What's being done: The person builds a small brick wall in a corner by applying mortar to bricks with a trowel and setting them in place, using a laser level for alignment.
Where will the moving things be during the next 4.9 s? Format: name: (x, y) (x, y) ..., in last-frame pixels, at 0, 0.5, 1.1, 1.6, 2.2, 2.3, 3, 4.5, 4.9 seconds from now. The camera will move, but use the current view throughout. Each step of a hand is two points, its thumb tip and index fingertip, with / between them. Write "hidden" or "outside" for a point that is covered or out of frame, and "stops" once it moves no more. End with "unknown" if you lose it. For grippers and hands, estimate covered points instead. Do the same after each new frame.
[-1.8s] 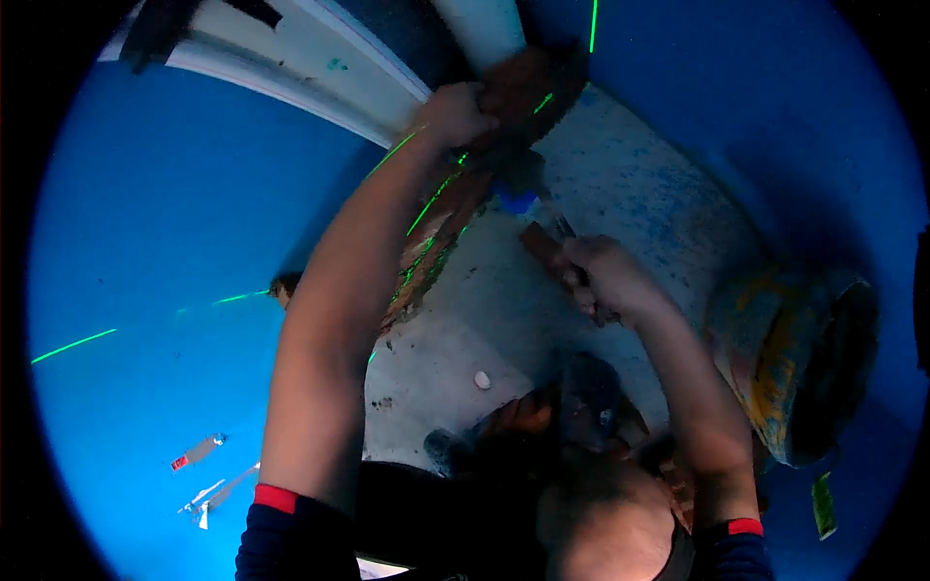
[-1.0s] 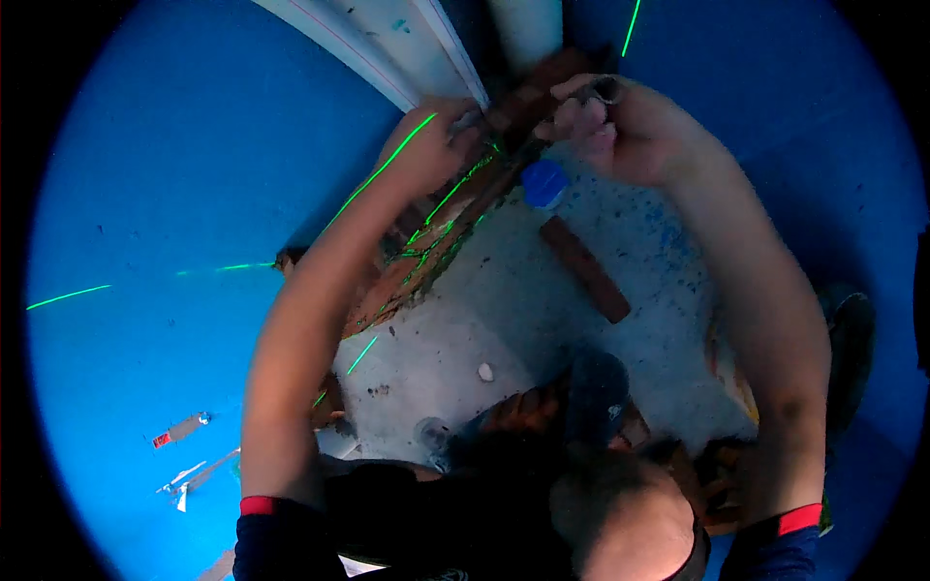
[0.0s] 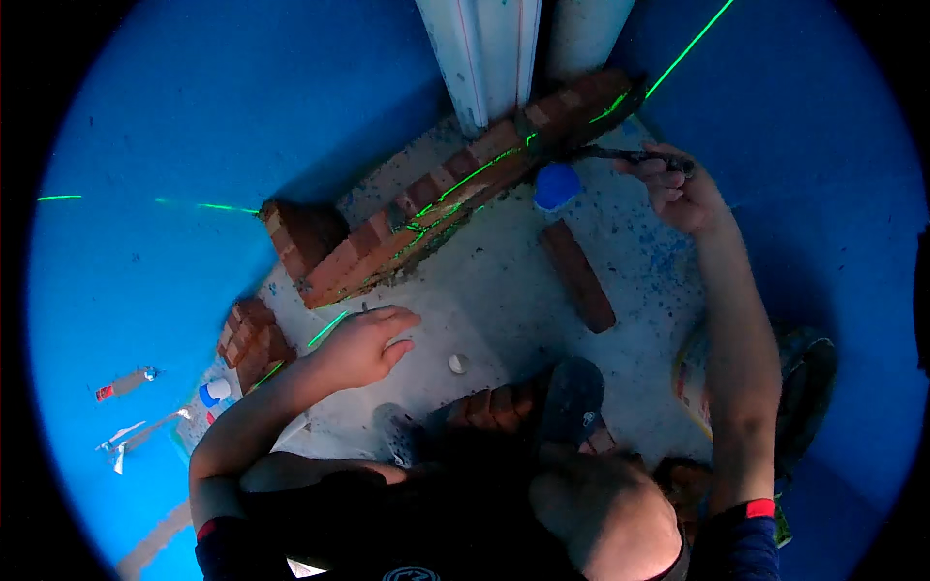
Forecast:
metal brick trowel: (618, 154) (600, 184) (623, 187) (671, 186) (846, 438) (783, 466) (661, 415) (664, 470) (698, 393)
whole red brick: hidden hidden hidden hidden hidden hidden hidden (635, 496) (649, 472)
right hand: (657, 145)/(623, 159) (638, 182)/(600, 199) (678, 196)/(626, 205) (745, 253)/(691, 237) (783, 498)/(773, 487) (748, 502)/(745, 495) (634, 489)/(630, 483) (636, 536)/(655, 526) (671, 481)/(691, 458)

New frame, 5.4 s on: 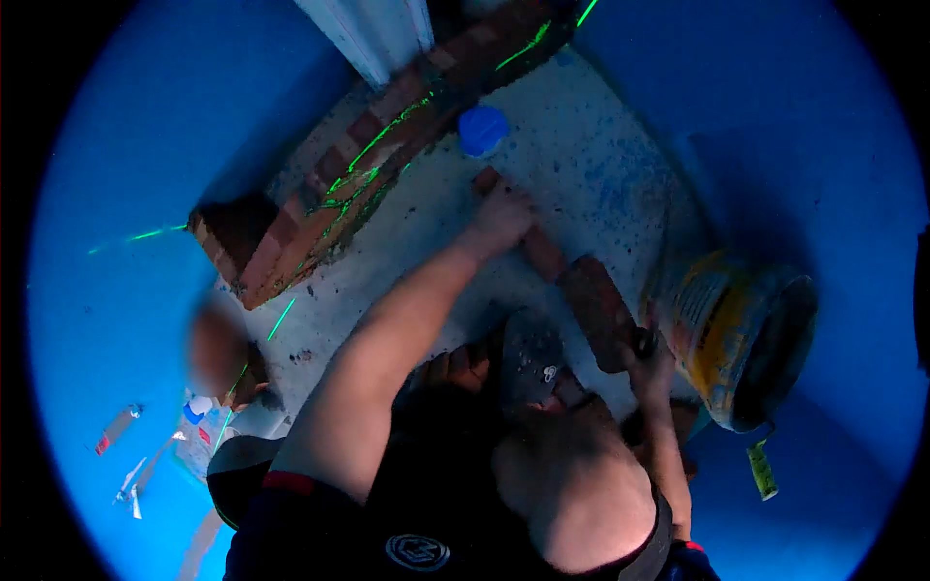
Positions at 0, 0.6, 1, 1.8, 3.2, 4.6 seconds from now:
metal brick trowel: (654, 276) (595, 242) (541, 236) (549, 244) (637, 215) (655, 207)
red brick, trimmed to size: (520, 225) (484, 249) (482, 245) (503, 232) (546, 209) (561, 1)
left hand: (517, 229)/(537, 211) (482, 244)/(476, 240) (489, 231)/(482, 237) (517, 233)/(505, 224) (557, 222)/(546, 184) (569, 15)/outside
right hand: (625, 346)/(642, 333) (597, 320)/(596, 314) (569, 300)/(573, 319) (573, 289)/(576, 282) (648, 277)/(659, 261) (659, 251)/(656, 257)

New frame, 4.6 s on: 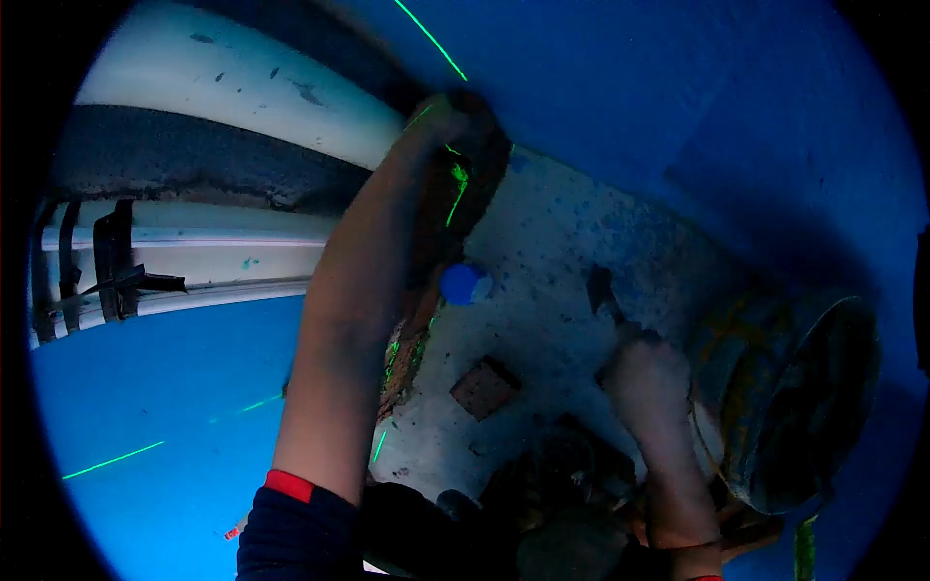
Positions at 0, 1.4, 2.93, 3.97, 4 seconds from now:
metal brick trowel: (613, 309) (816, 439) (650, 430) (597, 359) (571, 351)
red brick, trimmed to size: (465, 119) (449, 353) (467, 437) (426, 378) (419, 380)
left hand: (477, 131)/(464, 100) (431, 366)/(427, 314) (442, 453)/(475, 385) (415, 408)/(397, 334) (415, 409)/(397, 334)
right hand: (627, 357)/(628, 363) (736, 558)/(738, 546) (705, 547)/(713, 538) (665, 486)/(671, 470) (662, 481)/(665, 465)

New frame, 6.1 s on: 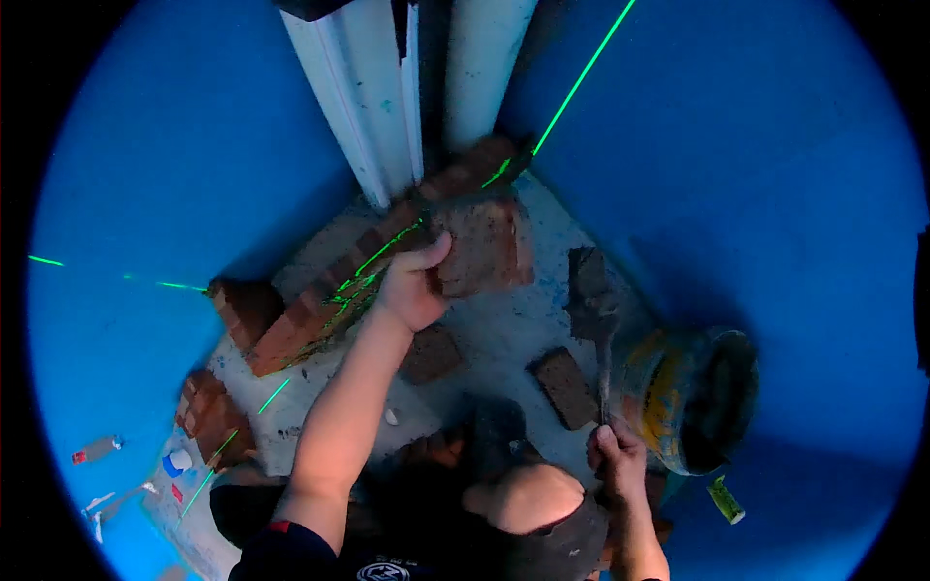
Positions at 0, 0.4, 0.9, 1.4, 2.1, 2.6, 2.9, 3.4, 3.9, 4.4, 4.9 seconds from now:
metal brick trowel: (600, 327) (592, 321) (554, 307) (568, 326) (591, 325) (616, 312) (608, 307) (587, 338) (611, 269) (615, 283) (590, 286)
red brick, trimmed to size: (482, 245) (511, 275) (523, 276) (518, 273) (523, 283) (526, 294) (530, 297) (512, 278) (520, 328) (533, 313) (508, 330)
left hand: (447, 244)/(474, 217) (483, 270)/(505, 276) (499, 271)/(524, 285) (482, 273)/(503, 287) (490, 276)/(508, 295) (500, 276)/(503, 298) (498, 286)/(513, 298) (477, 270)/(507, 276) (500, 319)/(508, 293) (531, 324)/(495, 280) (516, 342)/(517, 326)
right hand: (595, 434)/(602, 438) (578, 409)/(579, 407) (537, 391)/(552, 372) (565, 410)/(577, 395) (610, 393)/(618, 376) (645, 386)/(650, 365) (610, 401)/(620, 385) (565, 411)/(570, 404) (576, 356)/(582, 345) (550, 336)/(566, 341) (543, 349)/(554, 351)

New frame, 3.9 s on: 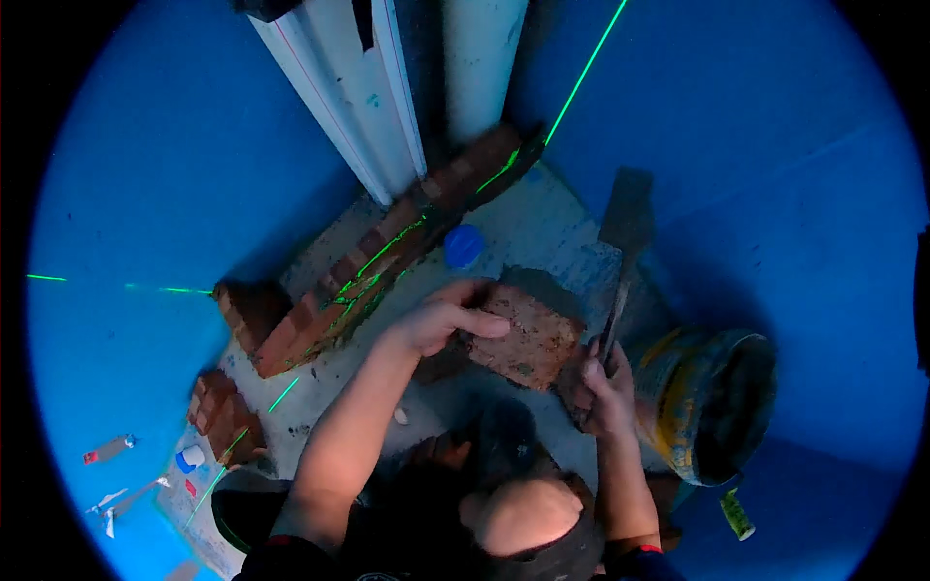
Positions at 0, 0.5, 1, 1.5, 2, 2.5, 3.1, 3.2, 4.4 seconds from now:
metal brick trowel: (623, 269) (628, 282) (602, 285) (591, 298) (575, 329) (582, 347) (568, 341) (566, 341) (574, 227)
red brick, trimmed to size: (525, 333) (541, 315) (515, 333) (528, 340) (543, 140) (541, 106) stops
left hand: (502, 325)/(513, 294) (538, 327)/(501, 281) (522, 346)/(526, 328) (530, 349)/(517, 337) (544, 128)/(526, 120) (546, 102)/(520, 96) (539, 97)/(520, 98) (541, 102)/(524, 101) (548, 116)/(536, 102)
right hand: (584, 363)/(592, 350) (559, 339)/(577, 344) (552, 353)/(564, 353) (547, 355)/(554, 359) (541, 388)/(540, 386) (549, 402)/(550, 408) (537, 397)/(544, 406) (535, 398)/(543, 407) (584, 297)/(575, 298)

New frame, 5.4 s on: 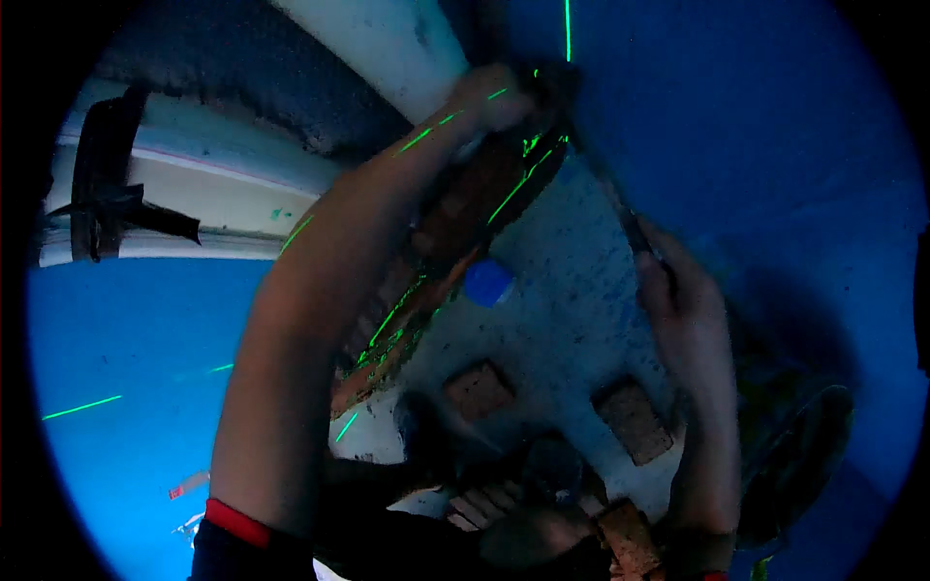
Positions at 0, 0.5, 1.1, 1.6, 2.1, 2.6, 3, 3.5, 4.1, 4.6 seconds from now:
metal brick trowel: (610, 192) (613, 182) (618, 175) (624, 261) (617, 248) (589, 226) (590, 203) (566, 228) (553, 276) (774, 539)
red brick, trimmed to size: (539, 102) (548, 103) (545, 116) (542, 113) (548, 117) (540, 118) (540, 119) (536, 124) (531, 121) (504, 119)
left hand: (537, 119)/(515, 104) (541, 106)/(512, 101) (554, 121)/(529, 119) (553, 122)/(522, 121) (554, 117)/(530, 118) (537, 123)/(515, 116) (543, 122)/(518, 125) (538, 121)/(516, 119) (536, 119)/(513, 120) (514, 128)/(498, 112)
right hand: (656, 265)/(658, 232) (656, 246)/(651, 215) (665, 261)/(664, 228) (645, 360)/(647, 335) (633, 338)/(626, 326) (598, 289)/(596, 288) (605, 258)/(601, 259) (587, 292)/(584, 289) (605, 358)/(595, 369) (657, 566)/(670, 546)

